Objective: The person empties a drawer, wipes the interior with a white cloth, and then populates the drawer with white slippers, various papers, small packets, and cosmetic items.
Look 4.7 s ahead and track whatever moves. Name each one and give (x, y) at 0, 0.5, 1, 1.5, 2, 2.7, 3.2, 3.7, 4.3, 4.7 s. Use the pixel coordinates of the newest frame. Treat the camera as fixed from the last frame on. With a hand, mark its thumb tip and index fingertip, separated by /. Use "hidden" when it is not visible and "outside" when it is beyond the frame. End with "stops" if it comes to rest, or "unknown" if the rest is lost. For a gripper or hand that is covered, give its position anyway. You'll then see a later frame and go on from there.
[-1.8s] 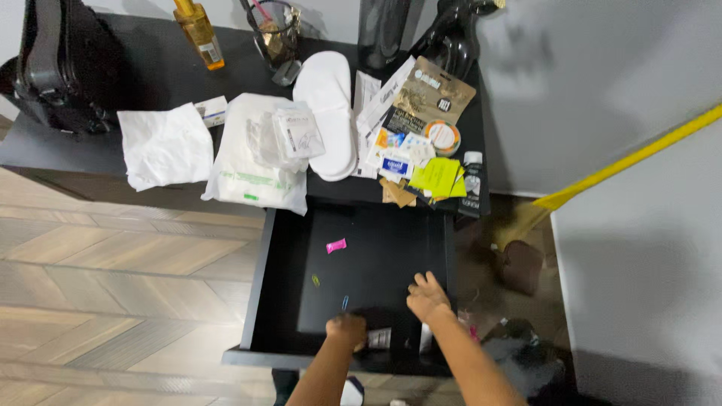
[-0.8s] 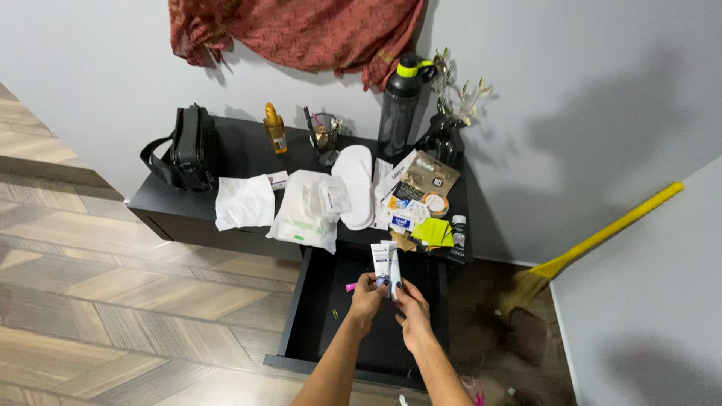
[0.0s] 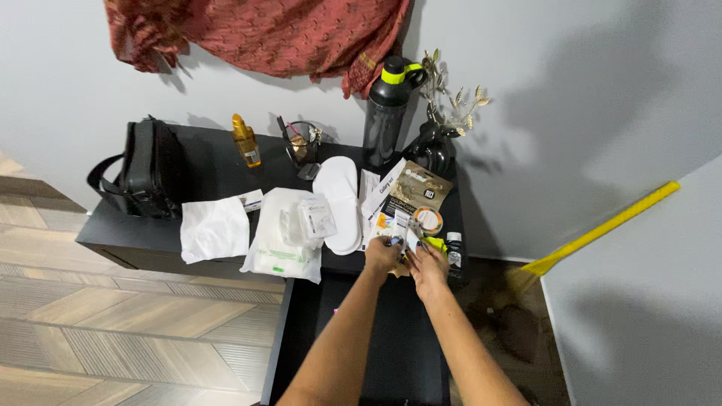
blue and white cosmetic tube: (398, 229) (376, 219) stops
pale white cosmetic tube: (413, 237) (388, 220) stops
small pink packet: (336, 311) (338, 309) (340, 308) (339, 299) (417, 225) (446, 209) stops
yellow paper clip: hidden hidden hidden hidden (354, 279) (339, 273) (338, 279) (334, 268) (281, 229) (246, 202)
blue paper clip: (346, 368) (346, 368) (346, 368) (346, 368) (346, 368) hidden hidden hidden (296, 206) (260, 197)
left hand: (398, 245)/(394, 240) (365, 243)/(363, 242) (320, 327)/(319, 314) (320, 337)/(324, 332) (348, 285)/(347, 285) (334, 280)/(333, 279) (332, 286)/(332, 283) (328, 275)/(327, 271) (247, 194)/(251, 193) (170, 250)/(188, 256)
right hand: (419, 250)/(419, 243) (392, 247)/(397, 249) (349, 314)/(344, 299) (339, 303)/(343, 295) (415, 232)/(421, 224) (341, 355)/(338, 354) (347, 346)/(349, 350) (355, 282)/(352, 276) (297, 188)/(289, 186) (265, 186)/(247, 177)

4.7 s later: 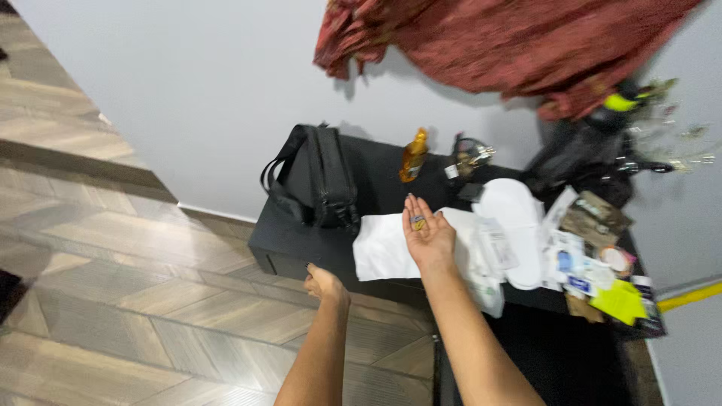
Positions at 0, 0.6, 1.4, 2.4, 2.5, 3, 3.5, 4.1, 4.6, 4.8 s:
yellow paper clip: (420, 226) (384, 257) (393, 349) hidden hidden hidden hidden hidden hidden hidden
blue paper clip: (417, 219) (386, 245) (395, 323) hidden hidden hidden hidden hidden hidden hidden
black drawer with toiletries: (344, 282) (352, 290) (343, 335) (344, 345) (344, 345) (344, 345) (321, 353) (345, 301) (339, 291) (339, 291)
white cloth: (384, 247) (384, 247) (384, 247) (384, 247) (384, 247) (384, 247) (384, 247) (384, 247) (385, 244) (405, 259)
left hand: (309, 264)/(318, 271) (308, 287)/(329, 292) (249, 352)/(224, 356) (327, 398)/(322, 368) (328, 398)/(323, 368) (334, 404)/(329, 377) outside/(301, 395) (330, 305)/(333, 262) (345, 271)/(344, 260) (384, 250)/(391, 248)
right hand: (440, 210)/(418, 197) (409, 241)/(381, 230) (404, 337)/(388, 319) (362, 288)/(361, 279) (363, 279)/(361, 271) (351, 321)/(357, 304) outside (378, 318)/(391, 275) (387, 269)/(389, 261) (414, 270)/(407, 266)

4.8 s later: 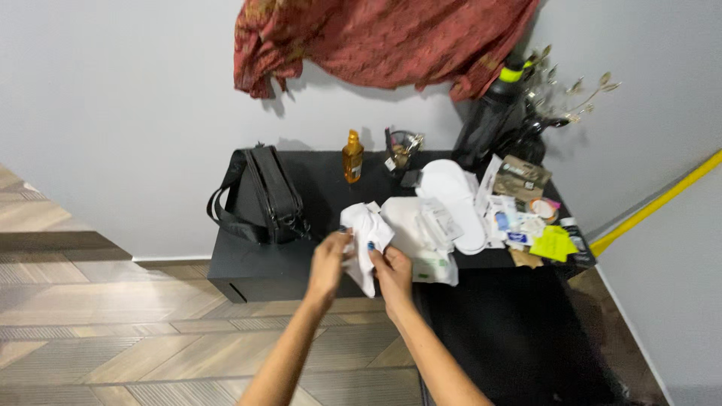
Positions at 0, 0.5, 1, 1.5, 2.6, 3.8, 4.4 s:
white cloth: (364, 242) (511, 287) (695, 353) outside (565, 332) (438, 305) (538, 314)
left hand: (344, 238)/(351, 237) (470, 244)/(464, 239) (548, 241)/(548, 236) (529, 240)/(514, 247) (553, 372)/(538, 350) (427, 362)/(413, 339) (432, 352)/(419, 331)
right hand: (374, 250)/(369, 249) (496, 238)/(483, 245) (618, 255)/(609, 234) (651, 261)/(623, 249) (555, 323)/(545, 312) (414, 332)/(415, 304) (506, 306)/(528, 298)

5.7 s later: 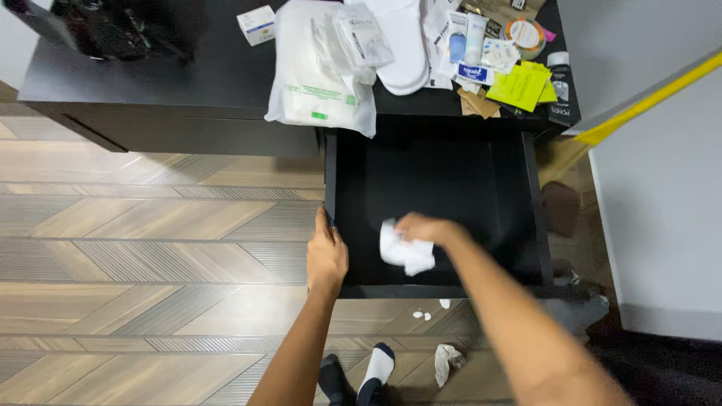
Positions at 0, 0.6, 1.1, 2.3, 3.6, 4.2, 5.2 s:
white cloth: (406, 248) (367, 224) (436, 270) (465, 259) (370, 275) (490, 167) (360, 173)
right hand: (395, 242)/(394, 242) (386, 251)/(358, 235) (459, 283)/(438, 280) (476, 264)/(466, 259) (351, 261)/(348, 259) (478, 172)/(483, 168) (361, 200)/(354, 188)

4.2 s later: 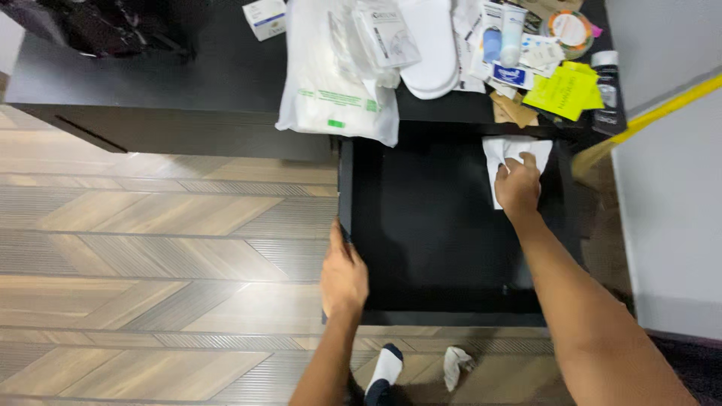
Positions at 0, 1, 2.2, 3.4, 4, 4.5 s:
white cloth: (516, 165) (371, 171) (422, 244) (517, 262) (670, 358) outside
left hand: (348, 242)/(332, 216) (345, 241)/(330, 216) (342, 238)/(329, 211) (370, 255)/(361, 222) (473, 284)/(460, 271) outside
right hand: (501, 169)/(507, 165) (372, 200)/(364, 187) (407, 246)/(415, 216) (532, 267)/(524, 262) (686, 311)/(646, 269) outside

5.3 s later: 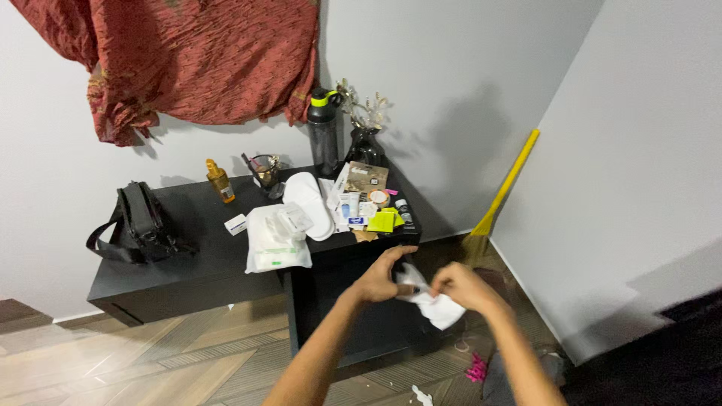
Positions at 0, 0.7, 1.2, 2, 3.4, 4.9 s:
white cloth: (432, 298) (185, 233) (213, 247) (195, 242) stops
white slipper: (308, 205) (308, 205) (308, 205) (314, 210) (306, 172) (166, 231)
white slipper: (312, 210) (312, 210) (312, 210) (315, 212) (281, 175) outside
left hand: (411, 292)/(416, 248) (200, 238)/(195, 223) (238, 272)/(235, 251) (230, 253)/(234, 241) (293, 188)/(287, 182) outside
right hand: (439, 293)/(433, 292) (290, 266)/(286, 257) (260, 273)/(261, 261) (329, 240)/(338, 229) (316, 214)/(316, 202) (106, 286)/(111, 278)

